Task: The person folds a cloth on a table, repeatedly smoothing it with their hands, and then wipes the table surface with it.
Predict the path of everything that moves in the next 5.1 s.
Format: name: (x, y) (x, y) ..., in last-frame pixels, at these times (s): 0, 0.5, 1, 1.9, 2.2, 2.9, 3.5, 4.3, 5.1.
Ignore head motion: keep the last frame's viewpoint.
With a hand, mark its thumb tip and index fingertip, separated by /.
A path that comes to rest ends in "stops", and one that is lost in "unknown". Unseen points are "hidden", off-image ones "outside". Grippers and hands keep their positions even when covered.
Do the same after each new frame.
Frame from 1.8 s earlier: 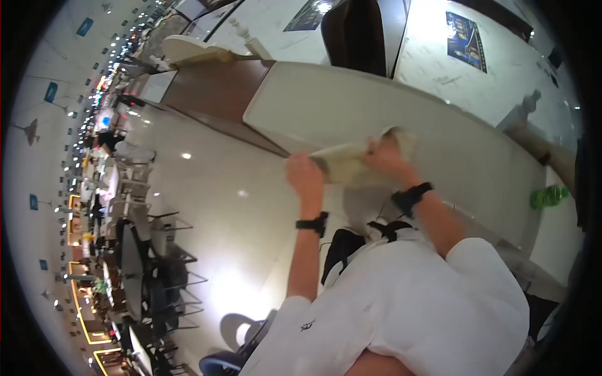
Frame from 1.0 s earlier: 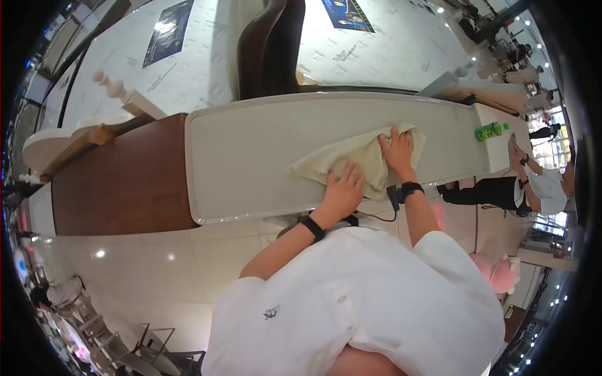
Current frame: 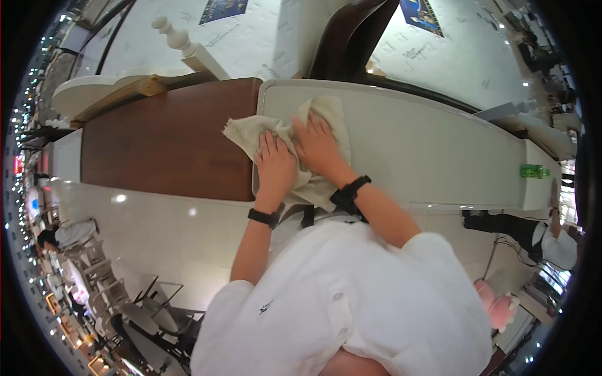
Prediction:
pale yellow cloth: (295, 149) (387, 153) (323, 130) (368, 162) (365, 127) (391, 156) (335, 161) (421, 164) (401, 172)
left hand: (291, 152)/(277, 136) (374, 162)/(372, 134) (292, 118)/(278, 111) (356, 175)/(356, 145) (356, 130)/(350, 105) (380, 161)/(381, 136) (317, 163)/(298, 141) (409, 168)/(412, 143) (382, 181)/(379, 153)
right hand: (294, 140)/(298, 117) (409, 143)/(429, 138) (330, 121)/(342, 101) (371, 167)/(373, 141) (371, 122)/(375, 102) (409, 148)/(424, 138) (354, 151)/(360, 128) (438, 159)/(452, 153) (420, 167)/(431, 152)

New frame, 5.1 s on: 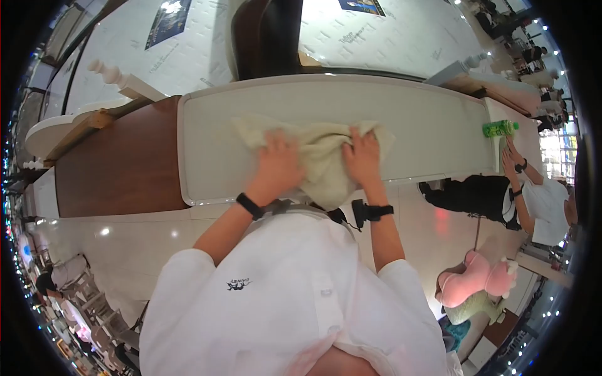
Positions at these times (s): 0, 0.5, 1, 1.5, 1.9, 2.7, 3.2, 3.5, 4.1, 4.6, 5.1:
pale yellow cloth: (322, 153) (322, 159) (297, 113) (284, 172) (259, 125) (248, 159) (248, 115) (250, 127) (253, 126) (254, 130) (251, 189)
left hand: (301, 166)/(292, 139) (296, 166)/(297, 145) (266, 112)/(264, 95) (255, 181)/(248, 158) (231, 127)/(221, 106) (225, 170)/(208, 145) (212, 114)/(197, 98) (213, 128)/(201, 113) (219, 131)/(204, 112) (216, 142)/(205, 120) (218, 213)/(206, 195)
right hand: (345, 145)/(355, 127) (346, 152)/(361, 133) (326, 100)/(339, 81) (315, 162)/(327, 138) (287, 113)/(298, 89) (279, 151)/(289, 124) (277, 103)/(303, 78) (283, 113)/(301, 91) (284, 112)/(305, 90) (285, 117)/(303, 95) (292, 190)/(303, 163)

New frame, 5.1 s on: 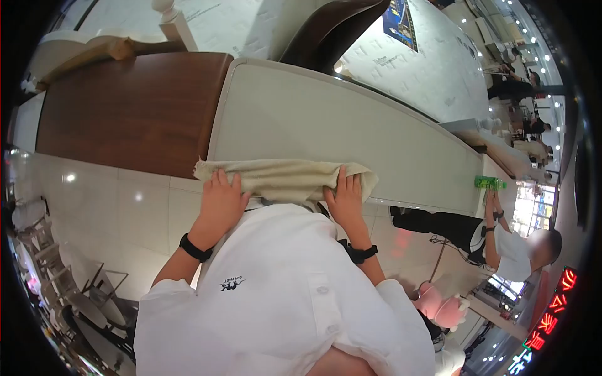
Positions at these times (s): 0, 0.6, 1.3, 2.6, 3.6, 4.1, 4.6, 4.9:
pale yellow cloth: (288, 180) (309, 127) (305, 165) (299, 161) (309, 125) (304, 158) (314, 115) (306, 159)
left hand: (246, 196)/(235, 173) (267, 120)/(264, 95) (259, 165)/(259, 141) (263, 157)/(259, 131) (274, 114)/(270, 89) (267, 158)/(259, 128) (277, 105)/(270, 78) (262, 157)/(261, 127)
right hand: (324, 191)/(343, 168) (342, 128)/(365, 112) (340, 171)/(361, 153) (338, 169)/(358, 152) (345, 125)/(366, 112) (338, 165)/(359, 145) (347, 111)/(366, 100) (341, 162)/(360, 145)

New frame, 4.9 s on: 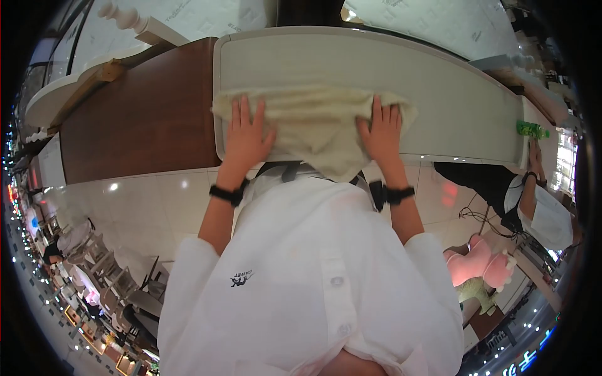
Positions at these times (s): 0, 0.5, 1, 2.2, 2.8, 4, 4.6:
pale yellow cloth: (318, 122) (320, 100) (319, 99) (317, 105) (318, 83) (323, 74) (317, 93)
left hand: (271, 130)/(261, 100) (277, 99)/(264, 71) (273, 100)/(263, 74) (277, 106)/(266, 80) (279, 87)/(266, 58) (280, 75)/(266, 49) (263, 84)/(266, 64)
right hand: (360, 119)/(378, 97) (356, 89)/(376, 68) (356, 91)/(375, 72) (357, 101)/(374, 81) (355, 73)/(373, 54) (355, 62)/(376, 44) (360, 92)/(376, 73)

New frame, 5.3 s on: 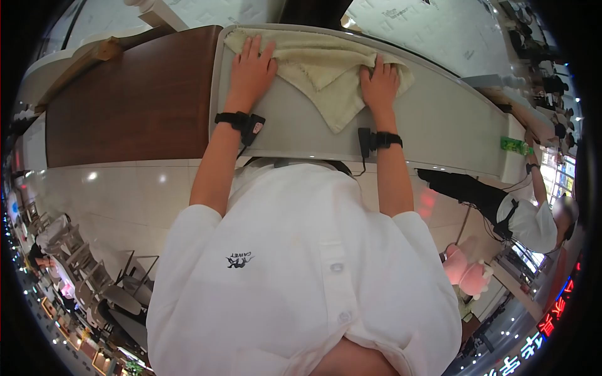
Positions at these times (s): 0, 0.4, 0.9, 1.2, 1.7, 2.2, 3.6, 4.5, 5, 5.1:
pale yellow cloth: (322, 71) (324, 92) (329, 73) (321, 103) (326, 77) (322, 115) (329, 108) (329, 98) stops
left hand: (272, 59)/(272, 41) (272, 78)/(274, 57) (284, 62)/(276, 37) (269, 102)/(266, 73) (279, 72)/(269, 45) (265, 109)/(263, 95) (300, 103)/(301, 87) (292, 110)/(289, 101) (305, 81)/(309, 63) (302, 84)/(304, 67)
right hand: (363, 68)/(379, 54) (361, 95)/(380, 79) (362, 64)/(384, 50) (360, 107)/(378, 84) (362, 72)/(382, 57) (367, 119)/(380, 98) (362, 102)/(363, 87) (356, 92)/(359, 79) (353, 86)/(357, 68) (355, 93)/(358, 78)

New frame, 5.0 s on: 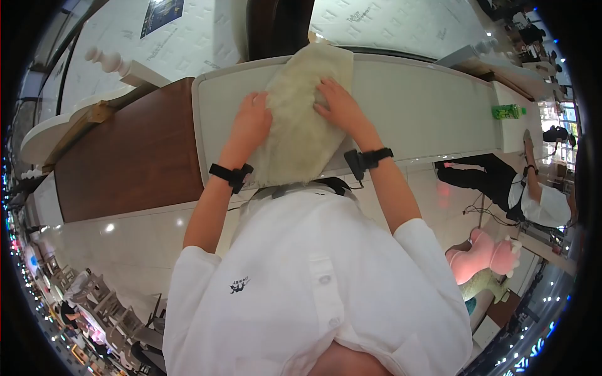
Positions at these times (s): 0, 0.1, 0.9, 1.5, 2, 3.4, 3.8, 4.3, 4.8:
pale yellow cloth: (301, 115) (300, 119) (323, 129) (304, 81) (288, 117) (299, 102) (301, 107) (310, 138) (298, 113)
left hand: (270, 113)/(270, 95) (269, 116)/(267, 100) (302, 126)/(310, 116) (200, 88)/(192, 77) (243, 164)/(246, 151) (245, 129)/(237, 112) (246, 157)/(252, 140) (228, 147)/(227, 139) (233, 88)/(229, 81)
right hand: (318, 105)/(317, 86) (322, 111)/(321, 95) (355, 106)/(351, 99) (391, 75)/(385, 65) (345, 146)/(338, 133) (352, 123)/(360, 103) (352, 149)/(350, 134) (390, 131)/(386, 121) (356, 78)/(354, 71)

